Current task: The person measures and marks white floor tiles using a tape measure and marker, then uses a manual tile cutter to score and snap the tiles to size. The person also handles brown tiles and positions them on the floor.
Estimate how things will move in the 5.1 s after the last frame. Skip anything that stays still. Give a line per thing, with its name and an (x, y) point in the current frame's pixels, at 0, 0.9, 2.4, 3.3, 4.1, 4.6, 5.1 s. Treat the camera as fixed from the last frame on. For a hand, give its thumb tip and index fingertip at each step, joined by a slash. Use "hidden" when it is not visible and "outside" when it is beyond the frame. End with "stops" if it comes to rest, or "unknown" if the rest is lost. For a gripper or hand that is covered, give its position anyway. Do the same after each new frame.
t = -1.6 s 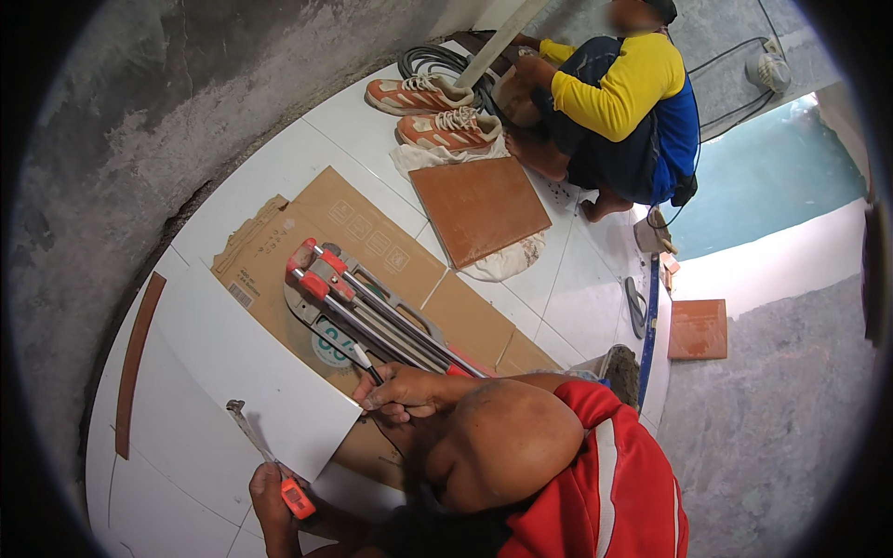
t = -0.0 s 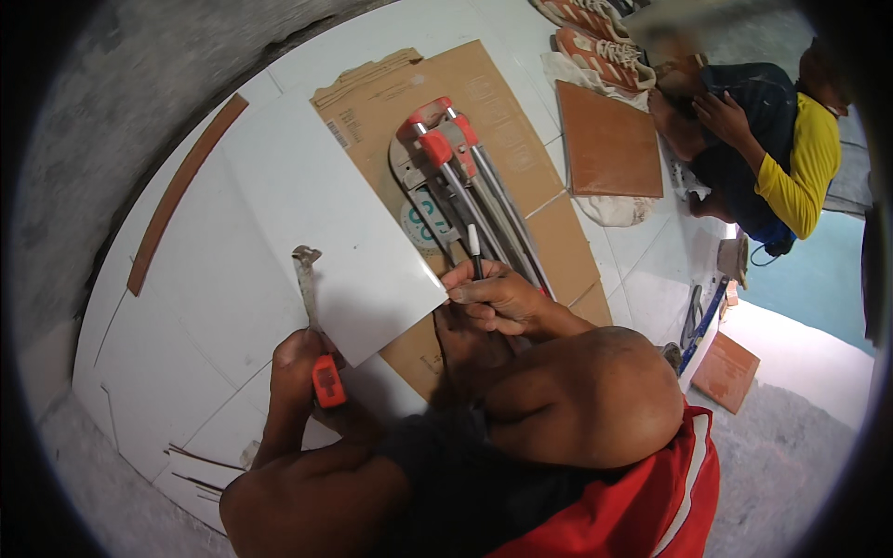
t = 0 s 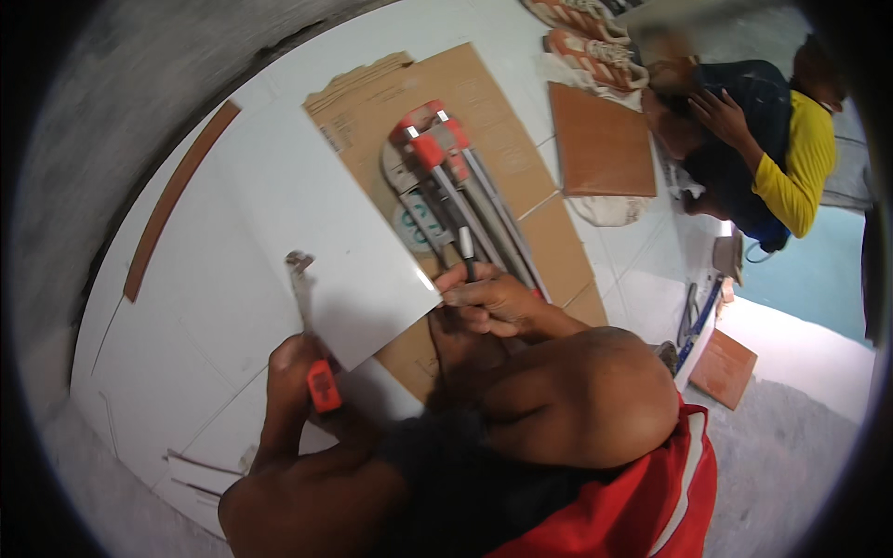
orange and black tape measure: (322, 386) (313, 375) (339, 375) (342, 377) (319, 441) (325, 361) (323, 403)
black and white marker: (467, 252) (453, 250) (450, 253) hidden (403, 162) (327, 262) (325, 410)
left hand: (304, 340)/(317, 357) (302, 328)/(307, 348) (326, 329)/(341, 344) (329, 329)/(346, 346) (290, 425)/(312, 426) (271, 326)/(286, 327) (244, 378)/(264, 369)
right hand: (447, 299)/(439, 291) (430, 289)/(431, 282) (442, 287)/(433, 284) (434, 276)/(429, 270) (385, 197)/(393, 198) (288, 283)/(300, 250) (286, 429)/(270, 374)

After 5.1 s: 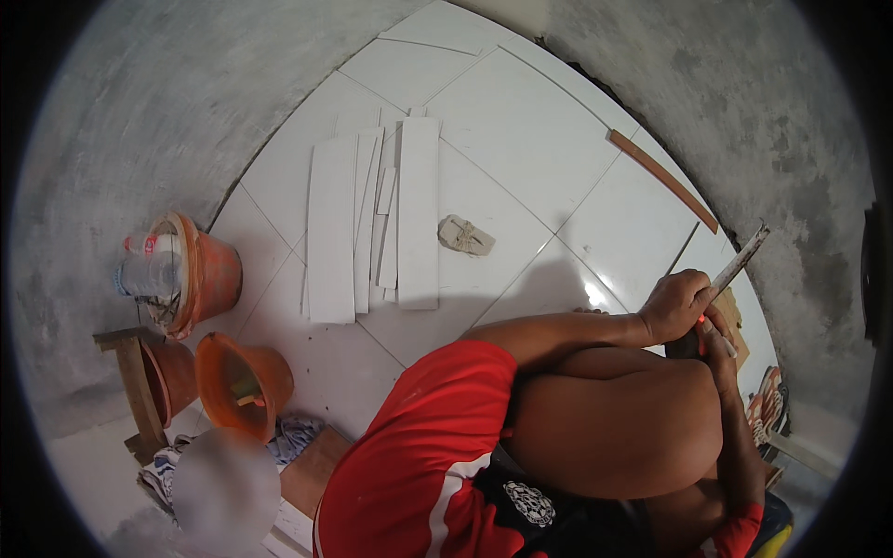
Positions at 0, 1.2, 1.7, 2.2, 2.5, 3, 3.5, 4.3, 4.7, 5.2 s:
orange and black tape measure: (689, 338) (718, 369) (733, 391) (728, 399) (727, 397) (725, 398) (722, 396) (726, 405) stops
black and white marker: (724, 343) hidden hidden hidden hidden hidden hidden hidden hidden (755, 399)
white tile strip: (331, 230) (331, 221) (331, 228) (329, 225) (319, 222) (317, 225) (324, 223) (431, 136) (450, 124) (463, 130)
left hand: (712, 291)/(698, 298) (363, 289)/(309, 261) (349, 284)/(304, 261) (355, 282)/(307, 260) (334, 278)/(305, 262) (334, 279)/(298, 256) (318, 252)/(313, 250) (408, 163)/(411, 159) (426, 162)/(432, 156) (424, 180)/(435, 207)
right hand: (709, 320)/(696, 302) (735, 347)/(717, 347) (744, 360)/(726, 352) (743, 364)/(726, 351) (743, 363)/(724, 349) (744, 364)/(726, 351) (746, 369)/(727, 357) (753, 382)/(734, 365) (751, 382)/(732, 364) (744, 385)/(733, 375)

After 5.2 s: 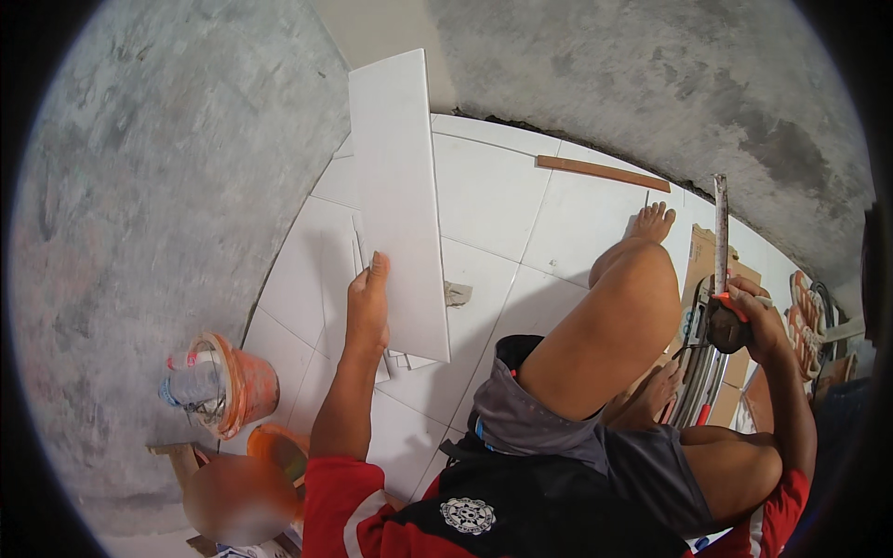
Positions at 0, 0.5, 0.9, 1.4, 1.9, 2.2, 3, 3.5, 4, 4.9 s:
orange and black tape measure: (726, 322) (725, 324) (715, 305) (700, 284) (699, 286) (699, 287) (695, 291) (710, 299) (716, 308) (726, 310)
black and white marker: (756, 299) (757, 300) (741, 282) (716, 252) (715, 252) (717, 254) (709, 255) (736, 272) (741, 279) (746, 281)
white tile strip: (399, 206) (411, 210) (462, 182) (570, 169) (593, 179) (596, 181) (585, 197) (560, 222) (377, 300) (317, 347)
left hand: (378, 249)/(397, 268) (391, 258)/(396, 289) (432, 229)/(429, 264) (530, 203)/(503, 238) (550, 210)/(521, 242) (552, 213)/(523, 245) (539, 227)/(511, 260) (514, 256)/(499, 281) (365, 320)/(371, 336) (307, 362)/(318, 379)
right hand: (735, 293)/(723, 292) (735, 293)/(725, 292) (713, 279)/(707, 274) (693, 247)/(688, 250) (694, 247)/(687, 253) (694, 250)/(687, 254) (684, 253)/(681, 258) (707, 265)/(702, 270) (716, 273)/(710, 282) (723, 274)/(715, 279)

